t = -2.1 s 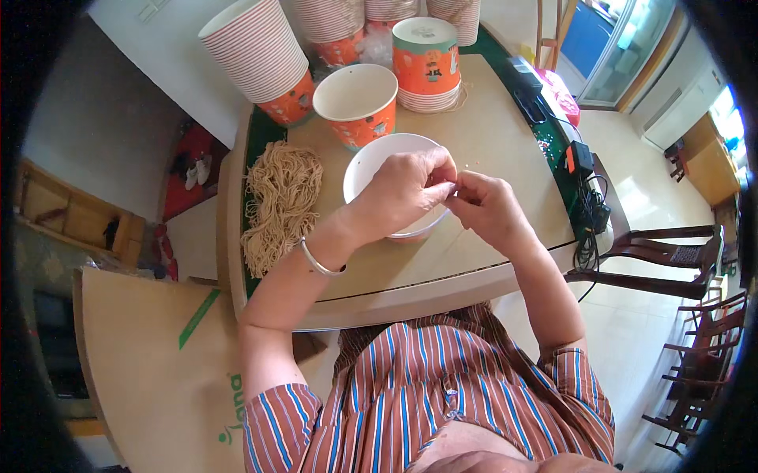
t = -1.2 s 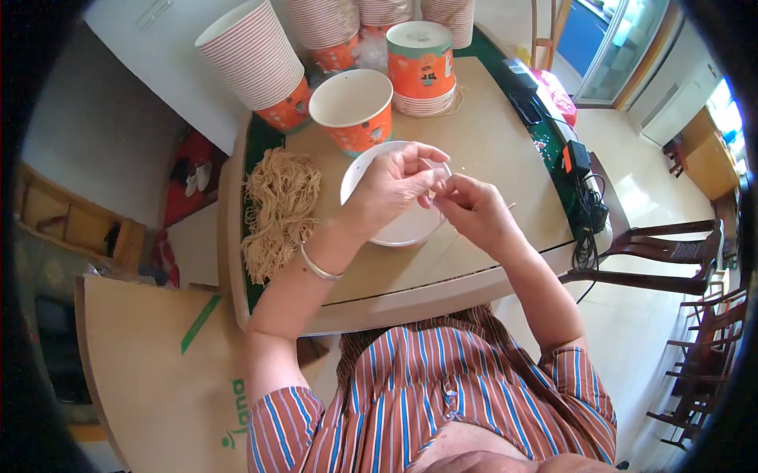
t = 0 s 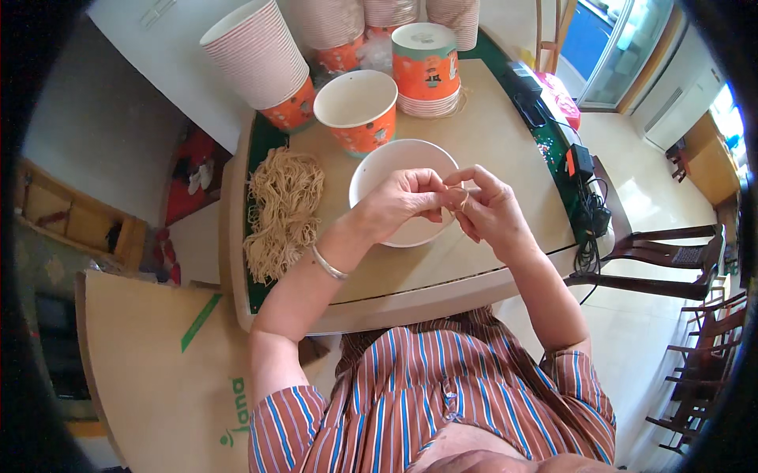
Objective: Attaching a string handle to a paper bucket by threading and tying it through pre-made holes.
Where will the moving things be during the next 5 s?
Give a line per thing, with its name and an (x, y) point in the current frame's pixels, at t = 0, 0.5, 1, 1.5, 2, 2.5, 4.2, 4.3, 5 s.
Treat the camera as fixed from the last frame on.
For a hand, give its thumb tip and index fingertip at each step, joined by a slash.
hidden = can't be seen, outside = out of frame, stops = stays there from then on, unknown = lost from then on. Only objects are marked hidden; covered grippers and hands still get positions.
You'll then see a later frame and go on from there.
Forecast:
beige twine string: (463, 200) (466, 210) (480, 212) (470, 212) stops
left hand: (447, 194)/(449, 196) (448, 193)/(450, 195) (460, 197)/(460, 195) (467, 209)/(471, 205) (471, 217)/(473, 218) (465, 216)/(468, 213) (461, 226)/(451, 215) (464, 232)/(452, 220) (453, 227)/(451, 222)
right hand: (448, 194)/(443, 189) (475, 228)/(481, 210) (462, 251)/(456, 231) (478, 211)/(474, 197) (475, 207)/(476, 192) (475, 219)/(478, 215) (473, 215)/(465, 231) stops

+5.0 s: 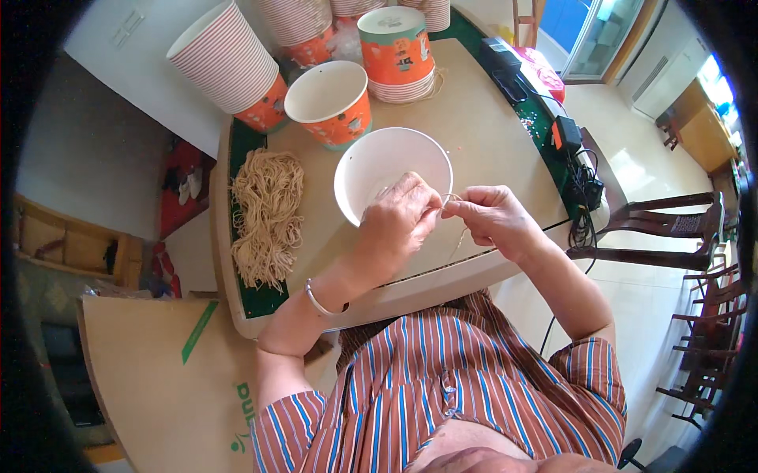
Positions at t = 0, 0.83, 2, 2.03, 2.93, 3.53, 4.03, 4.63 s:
left hand: (435, 213)/(432, 208) (440, 201)/(440, 198) (432, 207)/(430, 199) (435, 207)/(432, 199) (428, 202)/(425, 202) (430, 203)/(425, 201) (431, 201)/(427, 200) (433, 197)/(431, 190)

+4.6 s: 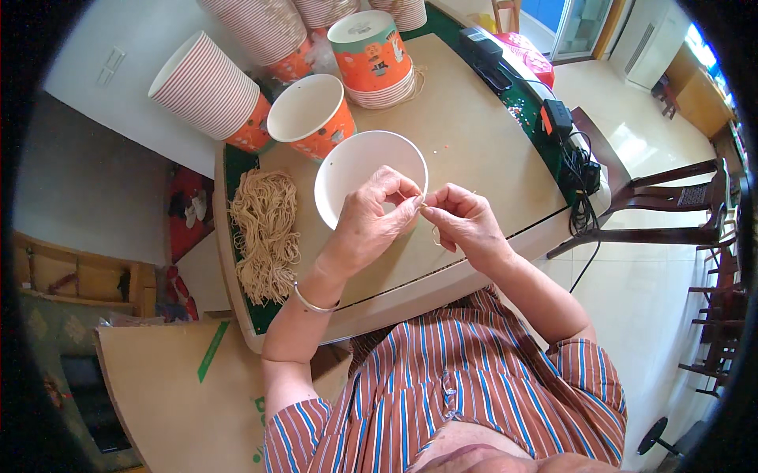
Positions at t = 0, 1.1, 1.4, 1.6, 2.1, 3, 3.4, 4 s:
right hand: (424, 207)/(425, 210) (423, 205)/(426, 209) (427, 205)/(426, 212) (427, 205)/(426, 214) (425, 211)/(423, 214) (433, 208)/(425, 191) (430, 203)/(423, 188) (428, 207)/(430, 203)

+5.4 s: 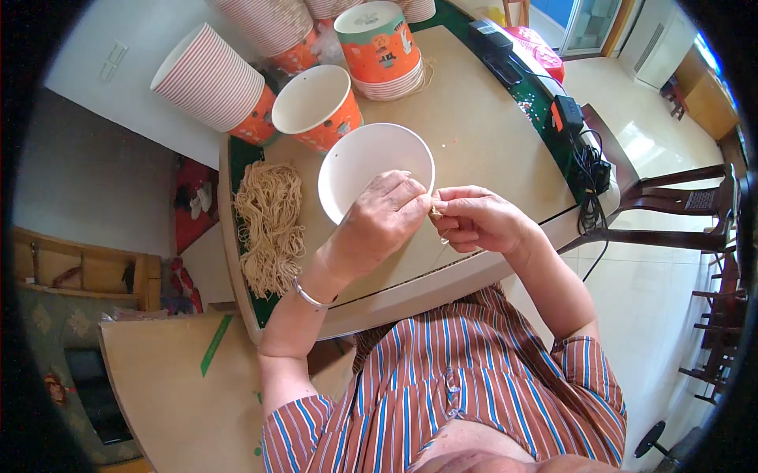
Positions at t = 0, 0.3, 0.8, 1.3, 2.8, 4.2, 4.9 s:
beige twine string: (435, 213) (432, 209) (437, 200) (429, 200) (427, 202) (426, 193) (427, 195)
left hand: (420, 215)/(427, 202) (417, 208)/(419, 199) (414, 203)/(412, 199) (413, 202)/(412, 197) (413, 203)/(413, 194) (411, 193)/(416, 189) (410, 190)/(416, 191)
right hand: (438, 200)/(436, 211) (435, 199)/(437, 204) (429, 205)/(439, 195) (429, 202)/(433, 196) (428, 193)/(428, 198) (429, 190)/(429, 191) (420, 198)/(419, 189)

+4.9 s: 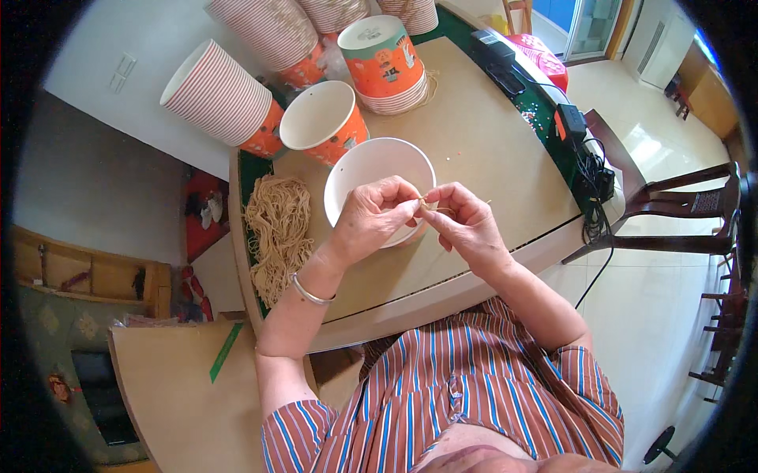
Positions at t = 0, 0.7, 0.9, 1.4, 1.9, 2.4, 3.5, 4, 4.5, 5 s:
left hand: (414, 204)/(420, 204) (416, 207)/(423, 197) (415, 213)/(420, 198) (414, 206)/(416, 200) (408, 204)/(413, 203) (410, 207)/(413, 204) (409, 209)/(413, 204) (405, 200)/(414, 194) (414, 217)/(411, 207) (421, 222)/(419, 212)

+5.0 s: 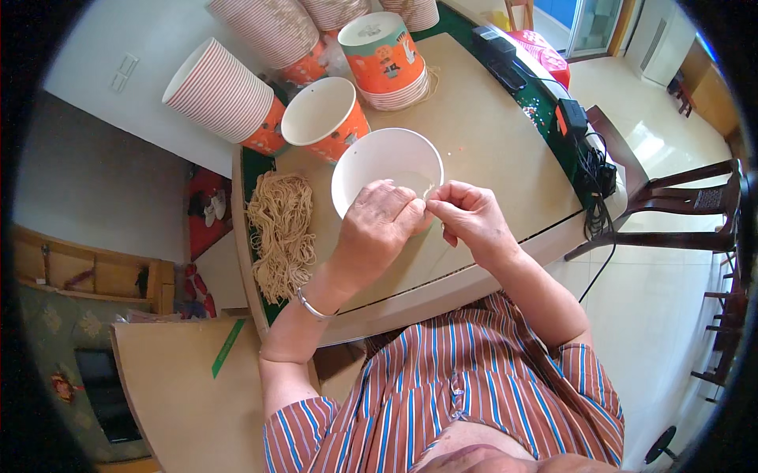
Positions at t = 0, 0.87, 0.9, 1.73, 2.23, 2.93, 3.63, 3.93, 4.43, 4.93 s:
beige twine string: (428, 201) (425, 202) (425, 202) (432, 204) (436, 209) (434, 213) (435, 216) (438, 214) (441, 220) (438, 220)
right hand: (427, 201)/(426, 208) (427, 204)/(426, 210) (427, 204)/(426, 210) (443, 199)/(441, 183) (433, 216)/(439, 207) (434, 214)/(436, 217) (437, 218)/(439, 219) (445, 218)/(450, 190) (433, 224)/(433, 214) (436, 224)/(440, 217)

